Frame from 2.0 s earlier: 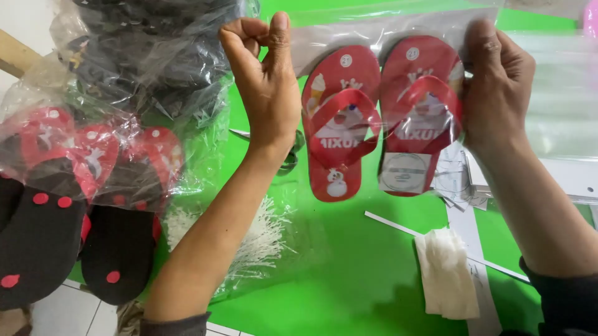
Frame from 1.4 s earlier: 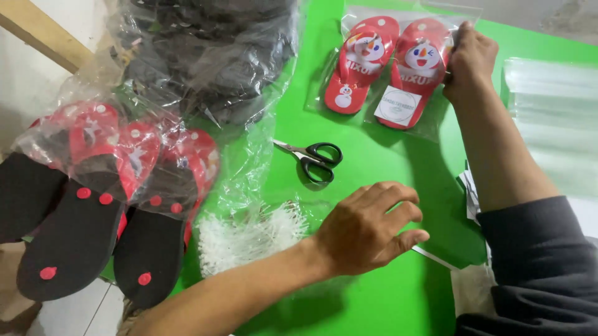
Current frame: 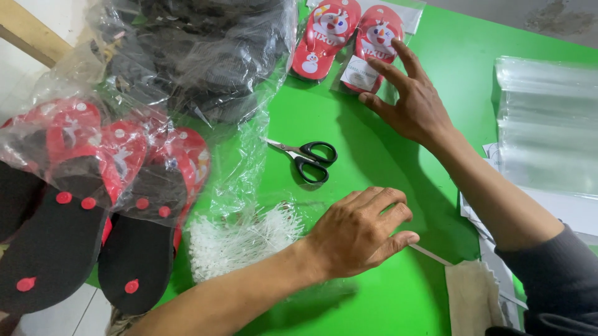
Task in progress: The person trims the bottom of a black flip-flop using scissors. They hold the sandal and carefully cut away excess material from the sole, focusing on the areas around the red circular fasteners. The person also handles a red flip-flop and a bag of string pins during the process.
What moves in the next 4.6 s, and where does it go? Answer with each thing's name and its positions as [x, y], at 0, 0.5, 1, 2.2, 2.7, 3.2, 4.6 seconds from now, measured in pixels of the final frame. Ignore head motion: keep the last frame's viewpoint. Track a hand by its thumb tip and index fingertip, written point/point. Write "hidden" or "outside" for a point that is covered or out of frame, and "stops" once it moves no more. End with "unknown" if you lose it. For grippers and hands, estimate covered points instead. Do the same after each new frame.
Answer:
stack of clear plastic bags: [551, 145] [551, 145] [551, 145] [577, 152] [568, 166] [546, 198] [546, 198]
bag of white string pins: [248, 241] [248, 241] [248, 241] [248, 241] [267, 244] [296, 277] [318, 270]
left hand: [416, 237]/[404, 219] [408, 226]/[397, 208] [410, 218]/[397, 205] [334, 314]/[343, 243] [278, 281]/[283, 233] [255, 295]/[256, 273] [169, 160]/[160, 132]
right hand: [365, 98]/[371, 62] [548, 167]/[563, 131] unknown

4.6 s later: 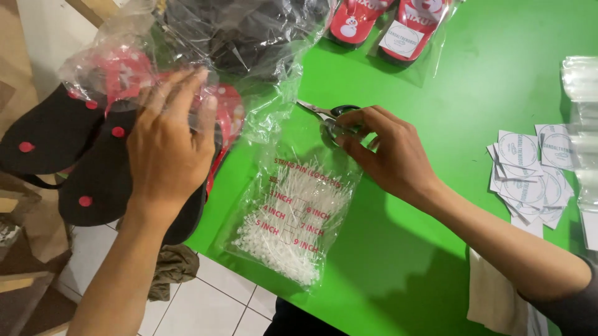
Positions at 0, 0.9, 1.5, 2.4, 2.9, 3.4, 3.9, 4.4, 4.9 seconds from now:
red snowman flip-flop with black sole: [198, 191] [198, 191] [219, 166] [373, 256] [541, 98] [437, 122] [400, 124] [372, 103] [347, 68]
red snowman flip-flop with black sole: [226, 117] [226, 117] [239, 125] [446, 224] [571, 156] [493, 139] [444, 137] [457, 126] [457, 126]
left hand: [212, 96]/[205, 72] [228, 194]/[180, 146] [227, 198]/[200, 145] [348, 302]/[365, 213] [471, 147]/[513, 50] [405, 95]/[391, 123] [381, 115]/[388, 107] [350, 108]/[349, 92] [317, 77]/[306, 44]
right hand: [343, 139]/[340, 125] [464, 207]/[466, 186] [490, 210]/[489, 191] [524, 221]/[494, 193] [583, 170]/[552, 156] [518, 142]/[509, 142] [467, 136]/[465, 115] [381, 149]/[373, 115] [343, 138]/[340, 105]

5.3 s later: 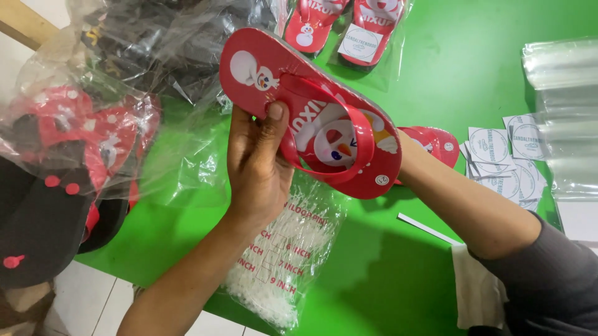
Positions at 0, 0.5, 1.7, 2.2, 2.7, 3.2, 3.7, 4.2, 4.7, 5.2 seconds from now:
red snowman flip-flop with black sole: [310, 114] [326, 126] [411, 175] [443, 184] [451, 168] [427, 176] [435, 169] [407, 137] [435, 142] [426, 136]
black-handled scissors: hidden hidden [494, 227] [526, 209] [528, 208] [513, 234] [533, 216] [516, 233] [522, 244] [491, 257]
left hand: [276, 111]/[268, 77] [294, 120]/[283, 83] [419, 197]/[387, 154] [454, 239]/[451, 243] [440, 229]/[412, 151] [461, 230]/[450, 169] [441, 207]/[431, 157] [417, 179]/[398, 123] [424, 188]/[407, 144] [422, 183]/[407, 142]
right hand: [315, 119]/[330, 115] [389, 129]/[354, 89] [464, 252]/[461, 212] [472, 237]/[478, 199] [471, 228]/[498, 198] [458, 242]/[494, 213] [473, 227]/[507, 199] [544, 259]/[457, 261] [545, 267]/[472, 281] [461, 292]/[444, 243]

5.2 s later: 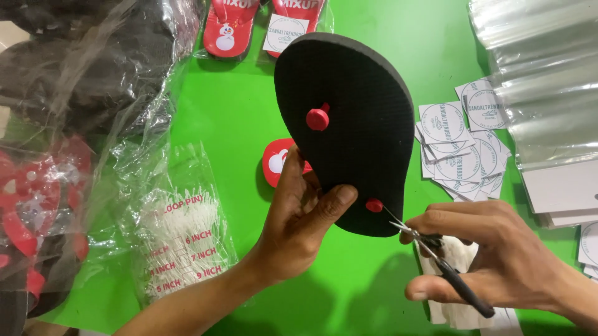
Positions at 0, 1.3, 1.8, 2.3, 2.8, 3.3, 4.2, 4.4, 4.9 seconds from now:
red snowman flip-flop with black sole: [350, 136] [326, 153] [320, 146] [320, 144] [314, 144] [309, 144] [311, 141] [311, 141] [319, 141]
black-handled scissors: [437, 259] [427, 227] [439, 251] [431, 251] [422, 249] [414, 248] [423, 246] stops
left hand: [350, 192]/[337, 144] [373, 212]/[347, 148] [366, 202]/[336, 131] [365, 196]/[342, 138] [360, 193]/[334, 144] [362, 192]/[335, 143] [363, 192]/[337, 161] [365, 193]/[339, 149] [357, 188]/[336, 131]
right hand: [412, 299]/[400, 241] [399, 241]/[421, 202] [425, 306]/[413, 265] [437, 283]/[400, 274] [438, 282]/[382, 263] [435, 283]/[375, 264] [416, 278]/[387, 253] [413, 274]/[396, 254] [411, 279]/[403, 265]

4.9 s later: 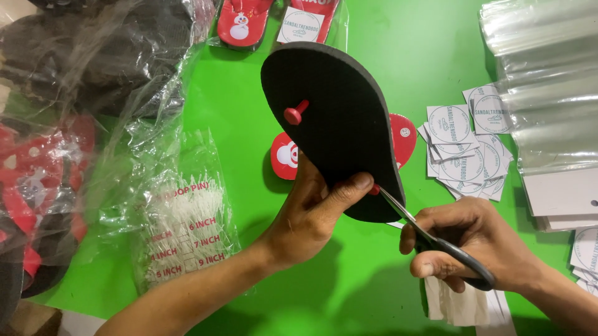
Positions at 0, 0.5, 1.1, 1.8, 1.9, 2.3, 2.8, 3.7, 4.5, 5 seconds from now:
red snowman flip-flop with black sole: [332, 133] [352, 125] [382, 125] [414, 134] [417, 136] [424, 149] [449, 170] [426, 121] [407, 130] [410, 136]
black-handled scissors: [432, 241] [433, 242] [431, 243] [437, 247] [438, 246] [435, 249] [446, 244] [442, 234] [443, 230] [529, 166]
left hand: [368, 181]/[348, 124] [346, 187]/[333, 123] [351, 185]/[349, 137] [362, 193]/[365, 110] [364, 194]/[367, 112] [348, 208]/[377, 117] [361, 202]/[373, 157] [354, 172]/[341, 151] [348, 158]/[342, 151] [347, 162]/[341, 157]
right hand: [417, 272]/[407, 260] [446, 268]/[404, 263] [436, 276]/[410, 266] [442, 277]/[412, 268] [444, 280]/[413, 269] [442, 279]/[413, 271] [466, 267]/[422, 264] [428, 267]/[415, 248] [410, 251]/[424, 214] [485, 170]/[490, 153]

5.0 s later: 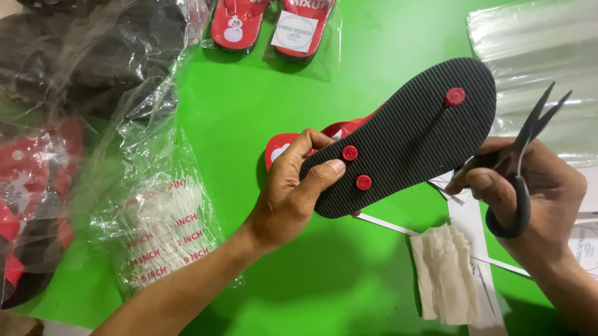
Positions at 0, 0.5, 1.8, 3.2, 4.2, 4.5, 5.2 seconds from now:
red snowman flip-flop with black sole: [402, 138] [385, 222] [353, 233] stops
black-handled scissors: [514, 166] [470, 182] [430, 222] stops
left hand: [340, 164]/[334, 159] [379, 221]/[371, 156] [376, 207]/[383, 195] [381, 212]/[385, 197] [378, 209]/[382, 198] stops
right hand: [473, 171]/[477, 154] [438, 196]/[453, 209] [404, 243]/[429, 207] [402, 240]/[426, 215] [406, 239]/[431, 208] [407, 232]/[434, 213] [399, 231]/[432, 206]

